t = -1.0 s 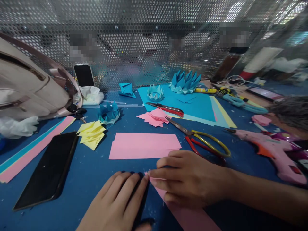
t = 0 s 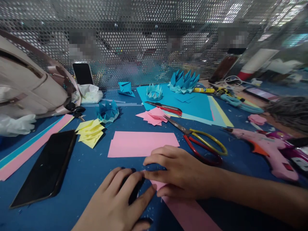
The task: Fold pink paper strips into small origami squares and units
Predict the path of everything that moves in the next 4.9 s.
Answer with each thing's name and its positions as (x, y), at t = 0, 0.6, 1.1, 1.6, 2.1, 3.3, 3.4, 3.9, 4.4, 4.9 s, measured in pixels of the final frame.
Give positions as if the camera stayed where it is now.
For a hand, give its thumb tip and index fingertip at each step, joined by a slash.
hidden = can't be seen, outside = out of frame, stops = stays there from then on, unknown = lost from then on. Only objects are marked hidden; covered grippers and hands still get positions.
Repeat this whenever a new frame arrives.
pink paper strip: (179, 207) (186, 216) (189, 220) (190, 222) (186, 230) (168, 224) (168, 223) (168, 219) (164, 214) (168, 223)
left hand: (153, 219)/(153, 187) (144, 214)/(156, 190) (147, 213)/(160, 194) (158, 186)/(152, 174) (157, 179)/(153, 184) (149, 184)/(154, 187) (150, 189)/(153, 188) (143, 221)/(156, 207) (146, 217)/(155, 213) (145, 229)/(157, 219)
right hand: (157, 198)/(143, 176) (169, 194)/(155, 174) (168, 179)/(169, 177) (164, 194)/(167, 184) (170, 184)/(168, 183) (169, 183)/(168, 184) (170, 183)/(170, 185) (167, 200)/(161, 190) (167, 198)/(164, 189) (172, 173)/(165, 174)

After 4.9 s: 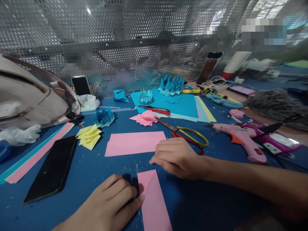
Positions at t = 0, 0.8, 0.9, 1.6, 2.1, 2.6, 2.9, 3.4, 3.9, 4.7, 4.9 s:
pink paper strip: (154, 200) (158, 199) (158, 198) (159, 198) (158, 198) (160, 198) (160, 200) (166, 196) (161, 188) (150, 182) (145, 181)
left hand: (134, 204)/(145, 200) (137, 169)/(140, 172) (138, 169)/(140, 171) (131, 181)/(146, 175) (140, 198)/(148, 190) (145, 201)/(153, 188) (145, 173)/(150, 173) (149, 166)/(151, 151) (140, 154)/(134, 173) (141, 159)/(145, 157) (143, 161)/(145, 153)
right hand: (155, 160)/(152, 164) (156, 163)/(153, 166) (156, 163)/(153, 166) (159, 167)/(169, 166) (153, 178)/(155, 173) (159, 171)/(168, 172) (153, 177)/(154, 166) (154, 160)/(153, 158) (151, 171)/(148, 160) (152, 158)/(146, 152) (150, 161)/(146, 156)

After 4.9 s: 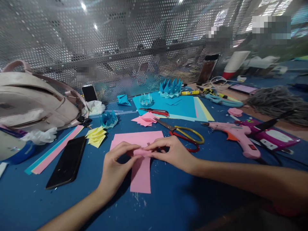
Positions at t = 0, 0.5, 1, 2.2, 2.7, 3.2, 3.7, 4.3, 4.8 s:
pink paper strip: (141, 169) (139, 169) (146, 169) (151, 168) (186, 216) (182, 198) (160, 163) (151, 157) (146, 146)
left hand: (140, 154)/(141, 148) (140, 154)/(142, 154) (138, 156)/(140, 161) (139, 150)/(138, 156) (146, 160)/(146, 157) (206, 225)/(217, 219) (155, 160)/(166, 161) (138, 153)/(155, 154) (135, 143)/(134, 148)
right hand: (146, 154)/(143, 150) (147, 156)/(145, 155) (150, 148)/(153, 149) (150, 152)/(152, 154) (150, 154)/(149, 156) (152, 152)/(146, 153) (154, 144)/(150, 153) (150, 152)/(147, 137) (153, 139)/(152, 140)

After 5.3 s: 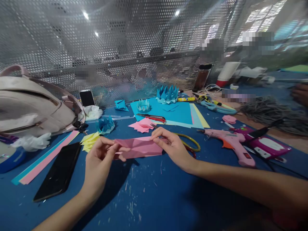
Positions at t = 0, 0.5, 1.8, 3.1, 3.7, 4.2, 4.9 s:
pink paper strip: (139, 147) (147, 173) (154, 176) (153, 175) (150, 168) (154, 163) (150, 164)
small pink paper square: hidden hidden hidden hidden hidden (131, 156) (133, 141)
left hand: (119, 144)/(116, 147) (133, 166)/(134, 183) (142, 165)/(143, 166) (144, 163)/(144, 164) (143, 162)/(140, 163) (136, 155)/(133, 159) (126, 149)/(131, 140)
right hand: (155, 136)/(153, 143) (145, 164)/(148, 164) (145, 166)/(146, 166) (145, 165)/(146, 166) (144, 160)/(146, 160) (144, 160)/(152, 161) (146, 156)/(143, 154)

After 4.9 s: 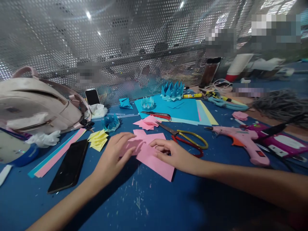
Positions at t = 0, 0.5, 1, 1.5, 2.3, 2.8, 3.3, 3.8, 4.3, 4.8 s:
pink paper strip: (156, 161) (159, 190) (166, 184) (166, 182) (163, 183) (164, 183) (164, 183) (165, 183) (164, 184) (165, 188)
left hand: (132, 146)/(137, 137) (147, 165)/(149, 165) (148, 179)/(155, 174) (155, 212)/(156, 184) (146, 200)/(148, 180) (148, 198)/(149, 180) (149, 200)/(150, 182) (147, 193)/(147, 176) stops
right hand: (152, 154)/(149, 151) (152, 163)/(156, 167) (157, 160)/(160, 163) (153, 167)/(154, 168) (152, 177)/(150, 173) (154, 180)/(150, 174) (155, 174)/(151, 175) (154, 176)/(154, 177) (154, 177)/(154, 177) (158, 185)/(154, 179)

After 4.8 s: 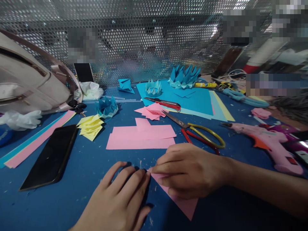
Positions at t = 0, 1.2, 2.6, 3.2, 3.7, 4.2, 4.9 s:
pink paper strip: (179, 198) (178, 195) (179, 198) (180, 197) (181, 197) (182, 196) (179, 186)
left hand: (153, 201)/(152, 177) (160, 221)/(163, 186) (156, 216)/(164, 187) (159, 224)/(164, 188) (160, 228)/(164, 186) (158, 226)/(167, 190) (157, 180)/(156, 173)
right hand: (169, 194)/(162, 183) (168, 189)/(156, 180) (165, 185)/(153, 170) (166, 185)/(157, 174) (173, 184)/(176, 182) unknown

